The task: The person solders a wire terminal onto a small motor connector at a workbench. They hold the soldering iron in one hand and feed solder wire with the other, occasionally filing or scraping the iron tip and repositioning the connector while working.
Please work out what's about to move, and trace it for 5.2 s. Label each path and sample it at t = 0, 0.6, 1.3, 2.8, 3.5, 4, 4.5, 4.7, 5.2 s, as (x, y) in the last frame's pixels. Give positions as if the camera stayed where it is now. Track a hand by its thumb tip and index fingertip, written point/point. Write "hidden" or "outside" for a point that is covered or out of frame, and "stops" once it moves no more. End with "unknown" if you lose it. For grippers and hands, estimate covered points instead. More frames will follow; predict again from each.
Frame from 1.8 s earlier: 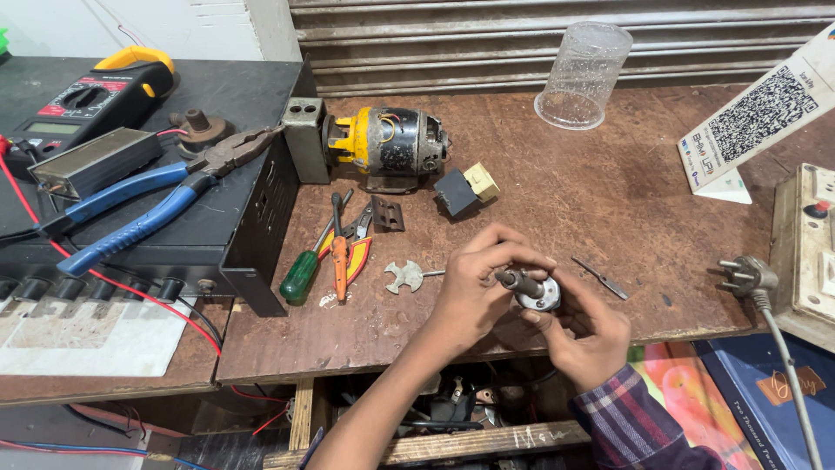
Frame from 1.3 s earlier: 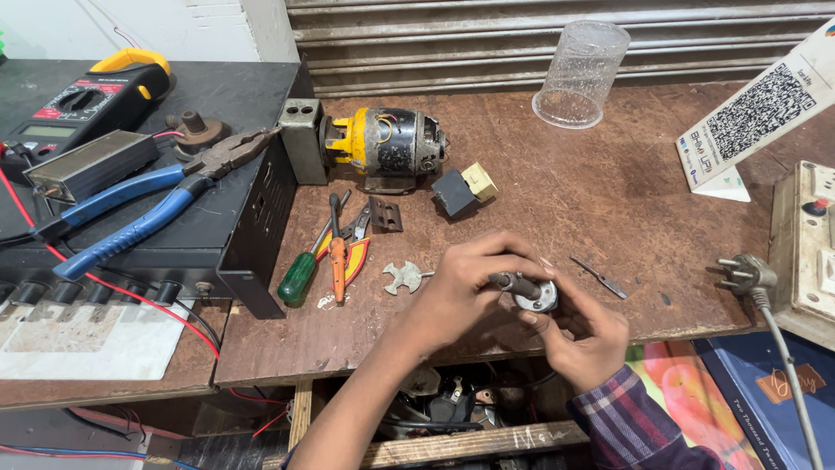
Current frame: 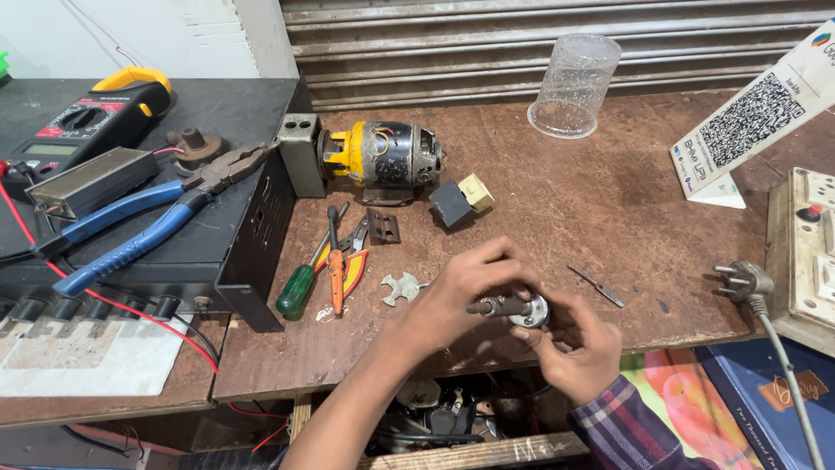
black-handled soldering iron: (523, 309) (529, 306) (517, 305) (464, 282) (455, 299) stops
left hand: (521, 311)/(533, 280) (527, 314)/(541, 282) (579, 336)/(561, 322) (541, 320)/(538, 303) (530, 330)/(523, 304) (533, 333)/(521, 287) (535, 322)/(526, 297) (535, 327)/(529, 304) (536, 318)/(530, 304)
right hand: (520, 326)/(542, 292) (526, 324)/(550, 287) (539, 328)/(549, 298) (530, 322)/(550, 295) (522, 326)/(540, 287) (526, 323)/(544, 302) (521, 325)/(541, 296) stops

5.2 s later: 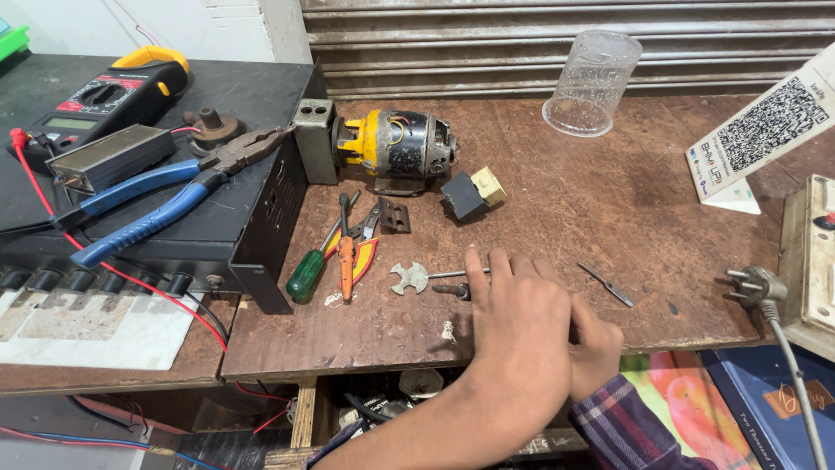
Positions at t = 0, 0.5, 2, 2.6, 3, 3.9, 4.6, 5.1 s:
black-handled soldering iron: (465, 291) hidden (624, 248) (620, 256) stops
metal screwdriver with flat spanner head: (429, 275) (429, 275) (429, 275) (429, 275) (429, 275) (429, 275) (440, 265) (527, 212)
left hand: (541, 315)/(535, 301) (562, 331)/(543, 273) (597, 280)/(593, 253) (663, 300)/(617, 291) (646, 304)/(597, 296) (516, 306)/(525, 286) (433, 273)/(431, 254) (476, 221)/(511, 187)
right hand: (523, 323)/(548, 284) (526, 324)/(549, 297) (601, 271)/(630, 247) (597, 279)/(635, 249) (591, 285)/(631, 253) (595, 284)/(636, 253) (591, 279)/(632, 248) (593, 277)/(632, 247)

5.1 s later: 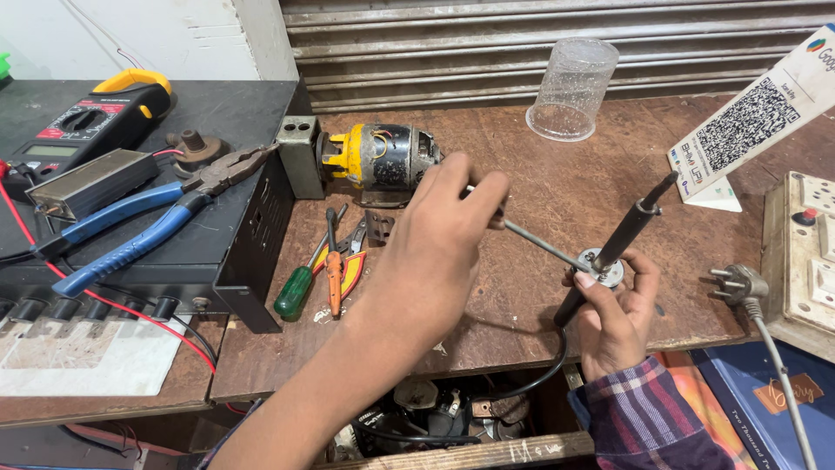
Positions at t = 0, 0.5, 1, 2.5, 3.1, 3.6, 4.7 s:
metal screwdriver with flat spanner head: (506, 223) (546, 215) (548, 216) (547, 236) (547, 224) (553, 220) (534, 223)
left hand: (462, 230)/(495, 196) (532, 236)/(568, 204) (541, 241)/(572, 211) (556, 265)/(568, 249) (554, 252)/(567, 239) (553, 256)/(570, 237) (520, 204)/(535, 172)
right hand: (584, 280)/(620, 248) (580, 281)/(618, 248) (578, 281)/(616, 249) (581, 285)/(614, 253) (578, 289)/(609, 257) (580, 289)/(606, 274) (592, 271)/(611, 258)

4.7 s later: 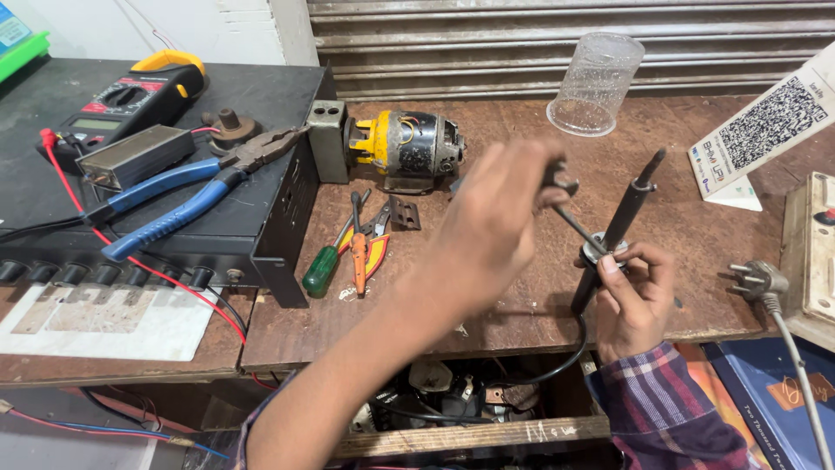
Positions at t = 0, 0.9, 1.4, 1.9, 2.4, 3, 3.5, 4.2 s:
black-handled soldering iron: (608, 245) (631, 240) (621, 241) (612, 242) (610, 241) (596, 247) (591, 251) (592, 253)
metal screwdriver with flat spanner head: (561, 209) (592, 200) (611, 194) (597, 198) (600, 209) (580, 205) (588, 196) (581, 205)
left hand: (543, 194)/(560, 162) (687, 320)/(713, 285) (587, 175)/(630, 135) (575, 180)/(611, 134) (608, 189)/(628, 163) (568, 183)/(604, 171) (629, 177)/(607, 160) (623, 184)/(592, 104)
right hand: (607, 266)/(627, 254) (626, 272)/(659, 251) (615, 261)/(640, 252) (606, 265)/(630, 254) (606, 263)/(628, 253) (593, 270)/(614, 256) (585, 273)/(606, 259) (578, 278)/(603, 262)

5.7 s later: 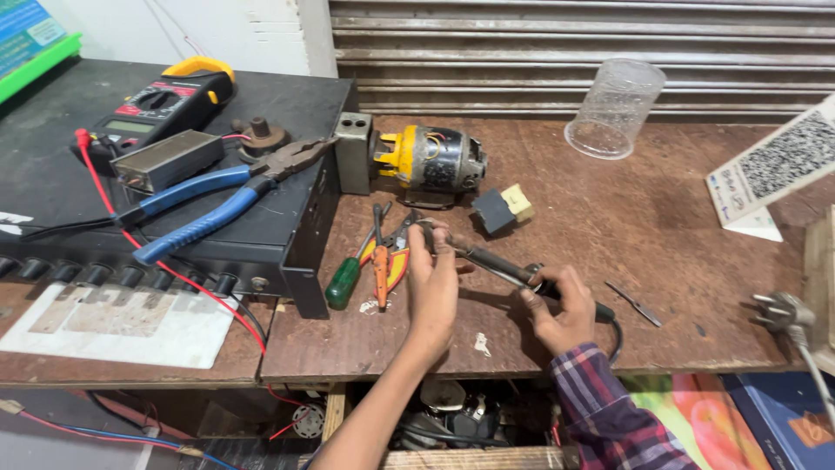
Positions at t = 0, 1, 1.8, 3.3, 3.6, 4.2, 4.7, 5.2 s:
black-handled soldering iron: (524, 277) (520, 255) (514, 259) stops
metal screwdriver with flat spanner head: (459, 255) (444, 242) (438, 245) (438, 244) (439, 245) (436, 253) (441, 249) (439, 245)
left hand: (441, 232)/(449, 234) (413, 227)/(415, 213) (409, 241)/(403, 222) (411, 236)/(394, 223) (405, 235)/(401, 220) (411, 235)/(407, 235) (420, 242)/(406, 223) (415, 239)/(411, 230)
right hand: (526, 292)/(539, 283) (514, 266)/(522, 254) (509, 271)/(517, 258) (507, 271)/(516, 259) (506, 272)/(516, 261) (504, 277)/(514, 263) (509, 273)/(523, 248) (504, 277)/(514, 249)

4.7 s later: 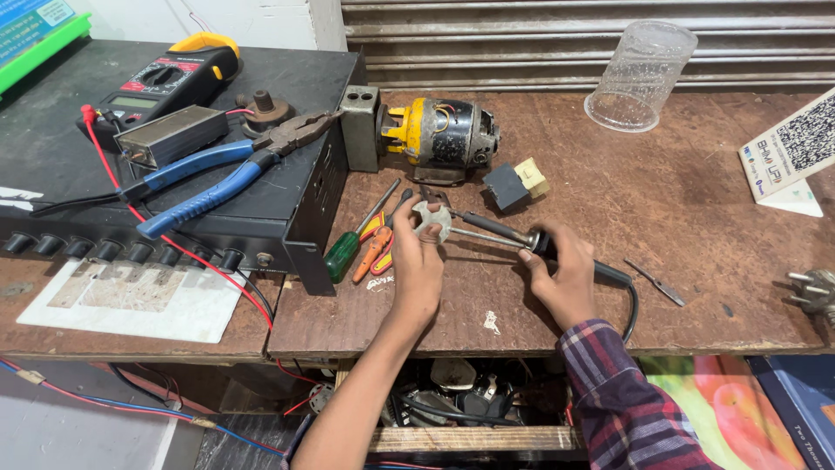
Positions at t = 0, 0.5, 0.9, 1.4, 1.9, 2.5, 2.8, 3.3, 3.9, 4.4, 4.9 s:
left hand: (433, 223)/(418, 203) (426, 220)/(423, 211) (430, 227)/(411, 199) (432, 212)/(421, 190) (418, 225)/(394, 197) (412, 232)/(410, 215) (422, 221)/(412, 213) (420, 229)/(421, 211) (439, 223)/(422, 211) (425, 222)/(421, 199) (416, 241)/(416, 227)

